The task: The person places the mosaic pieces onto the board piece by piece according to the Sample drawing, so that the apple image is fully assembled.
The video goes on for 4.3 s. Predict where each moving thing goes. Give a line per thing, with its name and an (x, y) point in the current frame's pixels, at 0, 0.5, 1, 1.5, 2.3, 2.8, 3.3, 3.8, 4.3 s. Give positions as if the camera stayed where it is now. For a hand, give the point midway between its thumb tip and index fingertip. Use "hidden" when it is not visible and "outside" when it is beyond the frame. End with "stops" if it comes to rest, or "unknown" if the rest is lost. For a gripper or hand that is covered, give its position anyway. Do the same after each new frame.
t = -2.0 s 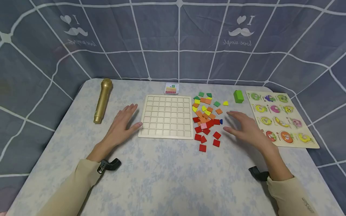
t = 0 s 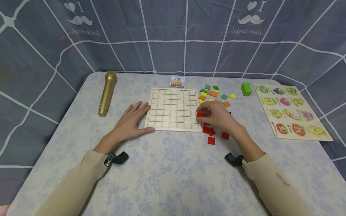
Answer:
red square tile: (201, 115) (187, 119) stops
red square tile: hidden hidden hidden (203, 112) (193, 113) (181, 118) stops
right hand: (196, 117) (183, 120) (194, 113) (201, 112) (190, 115) (178, 119) (179, 119) (200, 112) (218, 112)

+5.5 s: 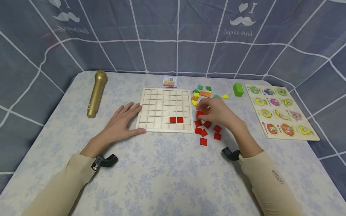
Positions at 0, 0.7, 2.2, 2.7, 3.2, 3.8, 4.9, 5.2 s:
red square tile: (200, 113) (173, 125) stops
red square tile: (198, 123) hidden (198, 124) (198, 122) (193, 119) (169, 118) (166, 120) (166, 120)
right hand: (197, 114) (170, 127) (194, 121) (195, 124) (190, 120) (166, 120) (165, 121) (168, 119)

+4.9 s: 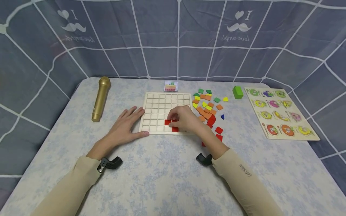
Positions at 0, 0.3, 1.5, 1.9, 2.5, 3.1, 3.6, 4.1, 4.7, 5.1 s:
orange square tile: (206, 115) (206, 115) (205, 114) (205, 113) (200, 111) (184, 116) stops
right hand: (167, 123) (170, 121) (204, 114) (204, 114) (198, 113) (182, 117) (181, 118) (194, 109) (198, 109) (198, 110)

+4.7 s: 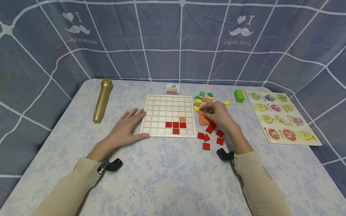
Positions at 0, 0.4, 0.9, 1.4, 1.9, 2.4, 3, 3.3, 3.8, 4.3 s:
orange square tile: (201, 112) (201, 112) (201, 113) (192, 112) (182, 114) stops
right hand: (200, 112) (199, 112) (199, 112) (191, 110) (181, 112) (189, 113) (203, 121) (204, 121) (205, 118) (206, 118)

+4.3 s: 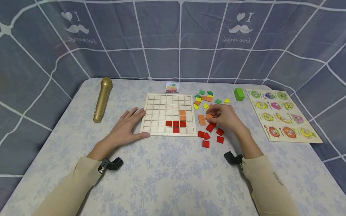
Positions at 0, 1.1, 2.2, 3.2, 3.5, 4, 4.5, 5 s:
orange square tile: (209, 116) (176, 112) stops
orange square tile: (214, 114) (214, 114) hidden (209, 115) (200, 113) (178, 115) (176, 118) (176, 117)
right hand: (206, 117) (173, 113) (194, 113) (206, 116) (197, 114) (175, 116) (173, 117) (185, 115)

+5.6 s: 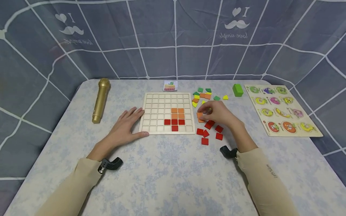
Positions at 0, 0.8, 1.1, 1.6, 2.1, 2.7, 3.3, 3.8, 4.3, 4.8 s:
orange square tile: (200, 115) (195, 111) (182, 110) (169, 109) stops
orange square tile: (219, 105) (219, 105) (219, 105) (219, 105) (219, 105) (219, 105) (218, 105) (217, 104) (197, 103) (172, 112)
right hand: (198, 116) (194, 111) (181, 109) (167, 107) (166, 109) (191, 104) (216, 101) (217, 103) (196, 102) (172, 109)

